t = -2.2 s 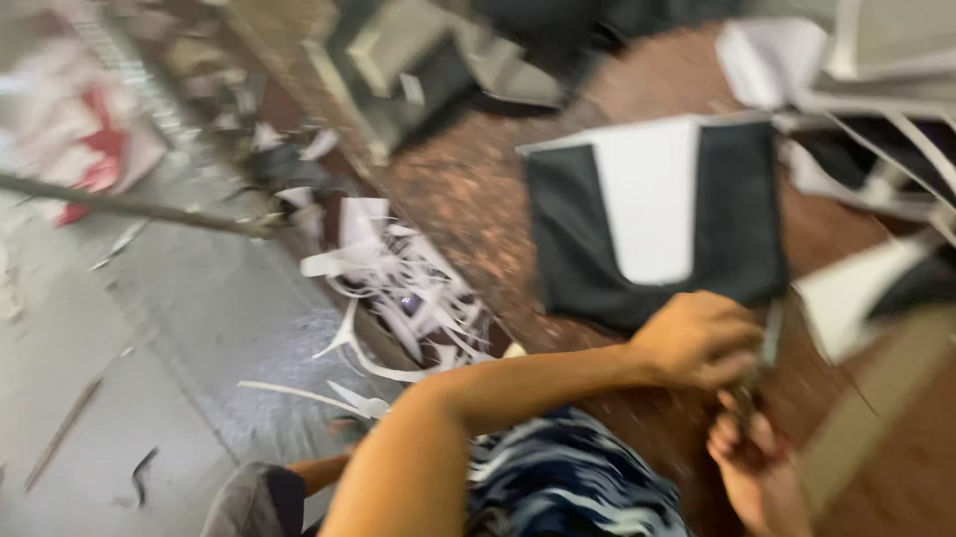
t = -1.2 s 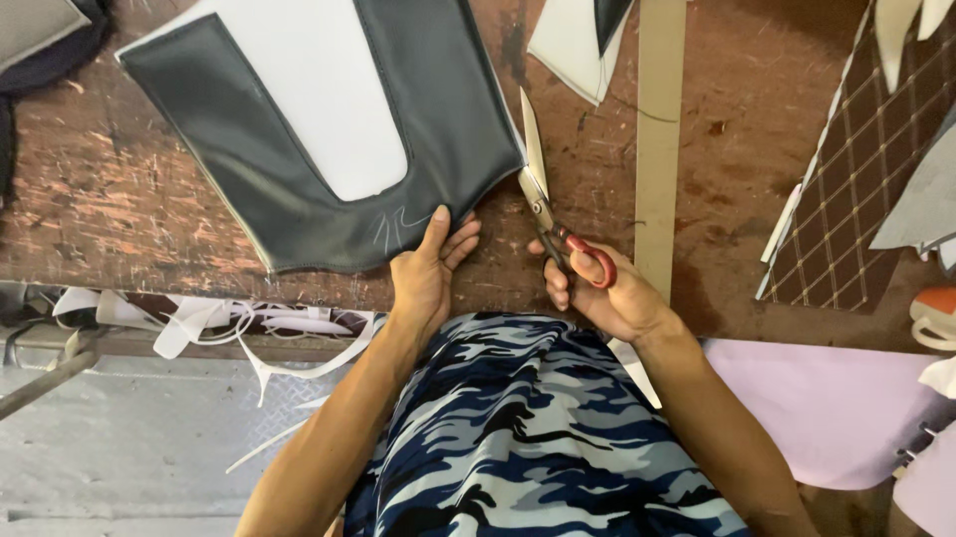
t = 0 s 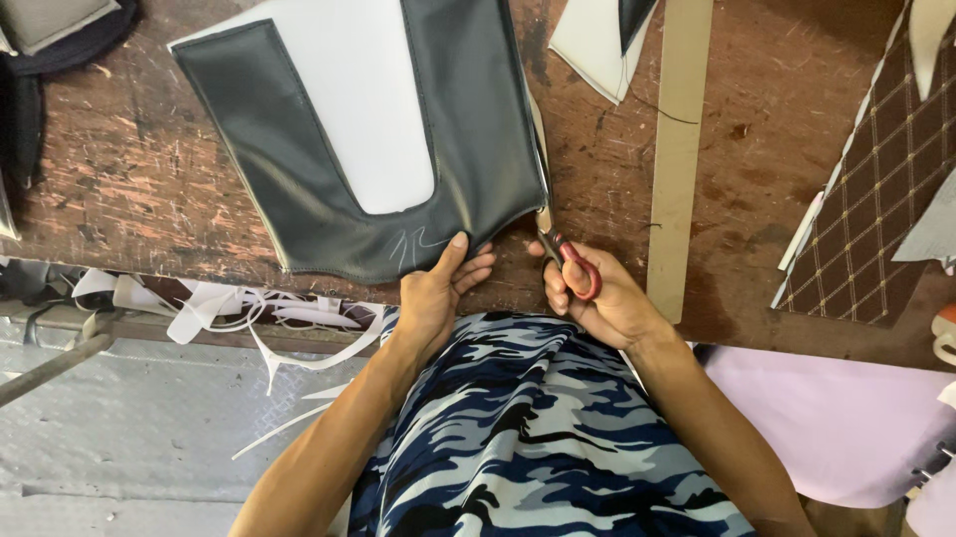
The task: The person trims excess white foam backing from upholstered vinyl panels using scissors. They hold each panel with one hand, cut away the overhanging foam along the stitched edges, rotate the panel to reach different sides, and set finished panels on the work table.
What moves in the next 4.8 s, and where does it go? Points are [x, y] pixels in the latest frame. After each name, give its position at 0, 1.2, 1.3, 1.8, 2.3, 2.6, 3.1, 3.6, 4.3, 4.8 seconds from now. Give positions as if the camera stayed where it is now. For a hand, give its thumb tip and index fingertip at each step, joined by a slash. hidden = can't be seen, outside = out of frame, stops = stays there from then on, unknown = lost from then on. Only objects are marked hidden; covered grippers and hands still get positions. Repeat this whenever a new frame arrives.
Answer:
red-handled scissors: [547, 221] [559, 187] [561, 186] [567, 167] [584, 165] [566, 218] [623, 210] [577, 180] [542, 200] [556, 206]
black U-shaped vinyl panel: [373, 164] [401, 165] [400, 162] [396, 169] [377, 142] [317, 58] [317, 58] [251, 79] [266, 28] [285, 22]
thin white foam strip: hidden hidden hidden hidden [615, 215] [615, 215] [548, 153] [391, 249] [442, 221] [486, 181]
left hand: [461, 239]/[477, 244] [448, 273]/[463, 283] [444, 273]/[461, 288] [428, 285]/[441, 298] [358, 269]/[354, 289] [227, 133]/[140, 103] [507, 241]/[510, 210] [317, 333]/[330, 313] [408, 252]/[390, 220] [470, 234]/[472, 219]
right hand: [572, 260]/[532, 250] [566, 218]/[550, 221] [569, 209]/[550, 220] [566, 209]/[553, 226] [579, 221]/[552, 207] [576, 277]/[554, 258] [621, 277]/[601, 252] [582, 240]/[563, 220] [560, 256]/[537, 244] [581, 263]/[551, 257]

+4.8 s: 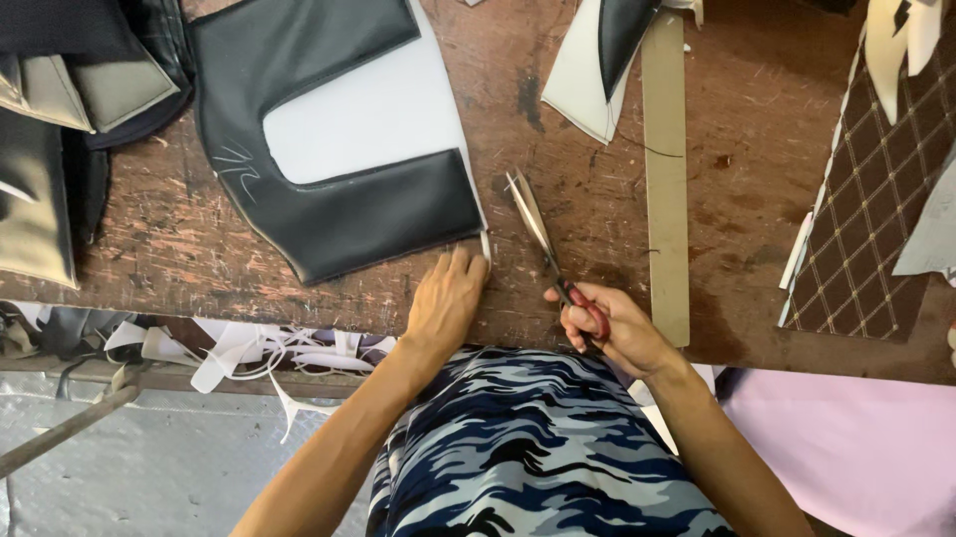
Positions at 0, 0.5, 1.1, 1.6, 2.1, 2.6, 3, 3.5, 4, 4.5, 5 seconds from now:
red-handled scissors: [548, 257] [513, 266] [525, 274] [521, 264] [542, 255] [532, 262] [529, 264] [528, 248] [529, 254] [563, 272] [553, 263]
black U-shaped vinyl panel: [329, 134] [311, 137] [311, 137] [332, 135] [353, 127] [353, 137] [356, 143] [363, 151] [358, 154] [381, 181] [382, 181]
thin white foam strip: [485, 246] [429, 288] [183, 317] hidden hidden hidden hidden hidden hidden hidden hidden
left hand: [479, 283]/[480, 270] [401, 331]/[398, 330] [377, 312]/[363, 249] [452, 246]/[430, 172] [465, 225]/[487, 161] [463, 226]/[488, 170] [467, 233]/[494, 181] [465, 255]/[502, 205] [454, 265]/[493, 220] [439, 295]/[485, 269] [441, 299]/[483, 275]
right hand: [572, 303]/[548, 299] [534, 306]/[514, 299] [541, 322]/[525, 310] [552, 311]/[515, 300] [571, 300]/[534, 295] [565, 305]/[526, 301] [554, 308]/[521, 300] [551, 293]/[519, 285] [545, 304]/[527, 291] [599, 315]/[574, 302] [597, 301]/[574, 294]

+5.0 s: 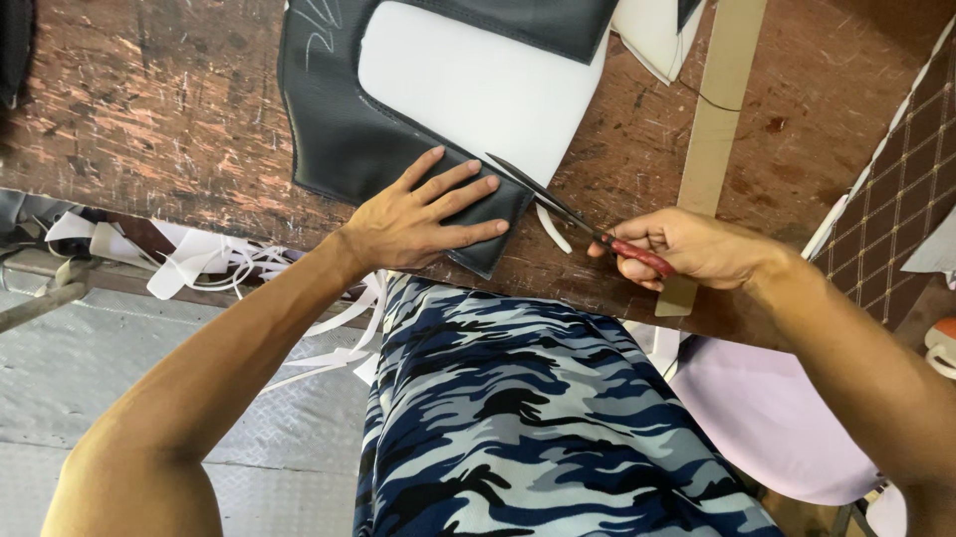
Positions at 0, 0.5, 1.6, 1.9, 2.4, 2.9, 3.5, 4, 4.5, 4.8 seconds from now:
red-handled scissors: [580, 224] [564, 218] [527, 206] [526, 209] [514, 202] [453, 144] [465, 133] [467, 137] [478, 140] [498, 153]
black U-shaped vinyl panel: [411, 104] [435, 110] [462, 134] [463, 143] [465, 139] [484, 137] [509, 157] [513, 161] [532, 166] [541, 167]
left hand: [453, 245]/[507, 228] [461, 261]/[510, 242] [491, 293]/[537, 285] [499, 305]/[545, 296] [483, 345]/[526, 294] [410, 131]/[384, 66] [444, 152]/[399, 79] [451, 154]/[409, 80] [442, 125]/[439, 97] [466, 87]/[476, 96]
right hand: [621, 270]/[595, 259] [604, 261]/[577, 254] [572, 249]/[550, 254] [570, 251]/[543, 243] [543, 241]/[515, 233] [528, 262]/[504, 241] [545, 256]/[526, 238] [578, 235]/[558, 226] [589, 279]/[568, 273] [591, 280]/[576, 276]

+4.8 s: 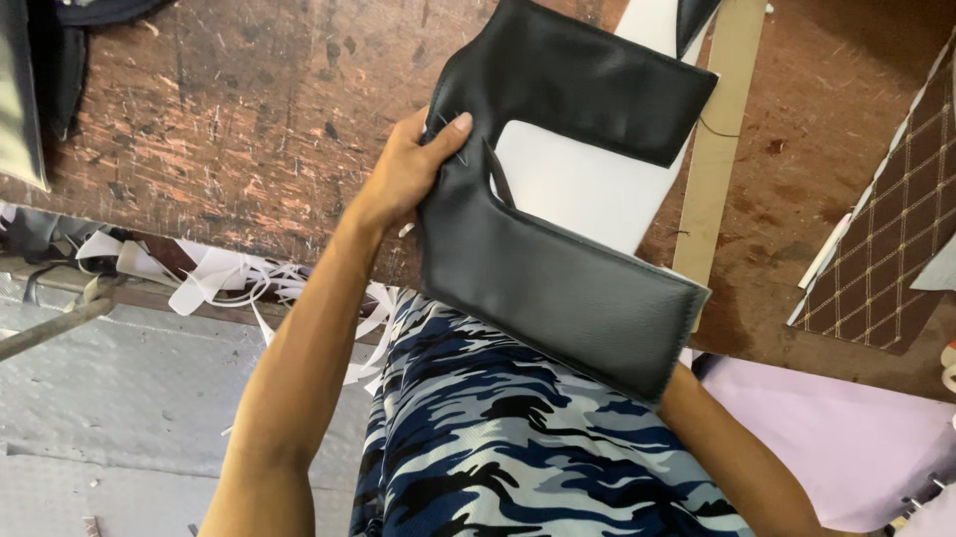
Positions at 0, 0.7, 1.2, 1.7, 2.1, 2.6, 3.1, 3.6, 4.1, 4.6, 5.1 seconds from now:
red-handled scissors: [499, 179] [517, 160] [511, 163] [520, 173] [513, 178] [525, 167] [543, 142] [546, 139] [541, 161] [540, 187] [559, 215]
black U-shaped vinyl panel: [535, 194] [567, 196] [567, 176] [580, 184] [581, 195] [553, 174] [548, 195] [541, 193] [547, 199] [554, 214] [554, 200]
left hand: [464, 122]/[475, 129] [470, 134]/[474, 109] [461, 152]/[467, 132] [474, 186]/[472, 161] [472, 193]/[475, 171] [498, 133]/[490, 118] [505, 152]/[497, 119] [503, 163]/[490, 134] [503, 36]/outside [518, 93]/[527, 46] [476, 120]/[470, 93]
right hand: [588, 299]/[574, 295] [569, 301]/[570, 309] [549, 321]/[574, 330] [566, 307]/[554, 296] [556, 301]/[547, 291] [542, 302]/[536, 293] [557, 276]/[542, 273] [548, 288]/[571, 304] [583, 268]/[597, 281] [571, 299]/[581, 305] [567, 307]/[543, 275]

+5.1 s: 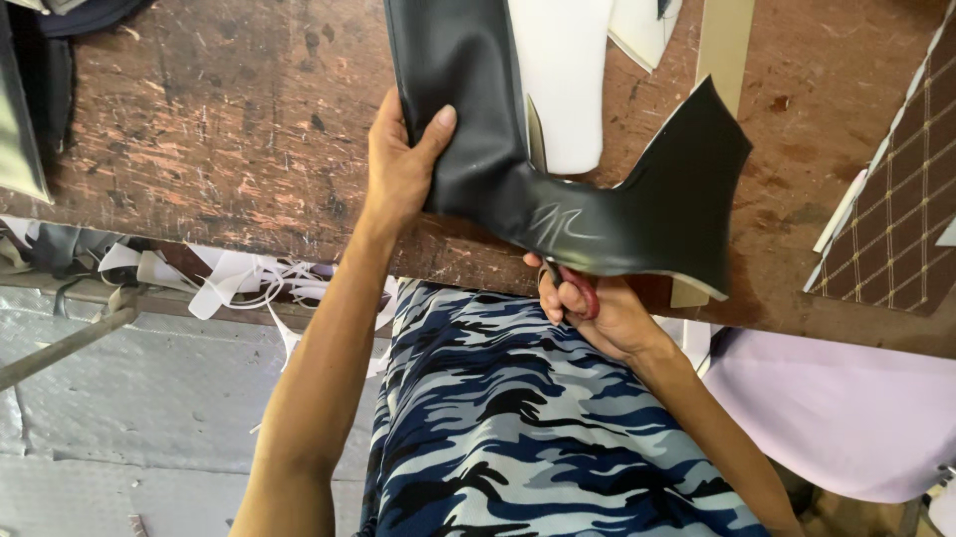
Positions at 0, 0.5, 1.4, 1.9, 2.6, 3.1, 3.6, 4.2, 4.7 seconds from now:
red-handled scissors: [544, 201] [541, 162] [544, 145] [543, 165] [561, 99] [599, 59] [657, 62] [693, 106] [674, 116]
black U-shaped vinyl panel: [538, 186] [545, 186] [543, 192] [541, 207] [536, 194] [572, 148] [426, 66] outside [382, 12]
T-shaped white foam offcut: hidden hidden [586, 107] [588, 102] [603, 51] hidden hidden [811, 59] [811, 59]
left hand: [451, 109]/[444, 81] [459, 126]/[452, 99] [471, 166]/[472, 139] [468, 185]/[471, 155] [457, 173]/[462, 135] outside outside outside outside
right hand: [557, 295]/[531, 263] [570, 268]/[545, 273] [557, 257]/[543, 243] [547, 210]/[529, 226] [550, 173]/[528, 161] [543, 180]/[580, 98] [656, 183]/[648, 97] [717, 277]/[656, 134] [698, 284]/[636, 174]

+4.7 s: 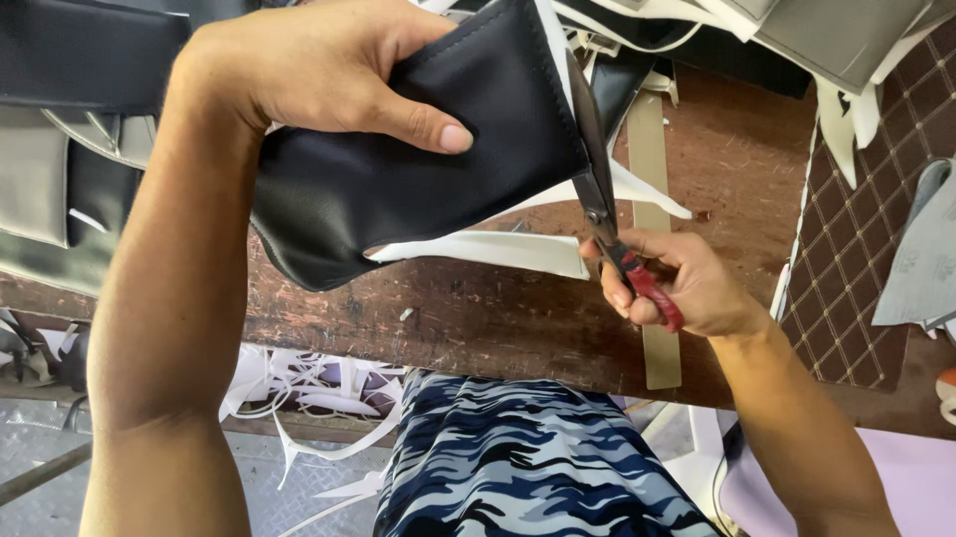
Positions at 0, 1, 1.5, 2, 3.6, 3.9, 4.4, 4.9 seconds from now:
red-handled scissors: [602, 216] [587, 235] [644, 213] [577, 198] [726, 248] [705, 307] [493, 323] [480, 343]
black U-shaped vinyl panel: [418, 164] [423, 220] [161, 180] [70, 24] stops
black vinyl panel with white foam corners: hidden hidden hidden hidden outside outside [363, 150] [385, 181]
left hand: [464, 152]/[491, 110] [473, 226]/[507, 198] [183, 115]/[218, 51] outside outside outside [374, 237]/[395, 220] [433, 255]/[428, 236]
right hand: [632, 320]/[588, 254] [617, 328]/[561, 265] [649, 302]/[613, 248] [566, 266]/[551, 237] [677, 302]/[686, 269] [671, 356]/[667, 314] [489, 372]/[470, 348] [484, 390]/[455, 366]

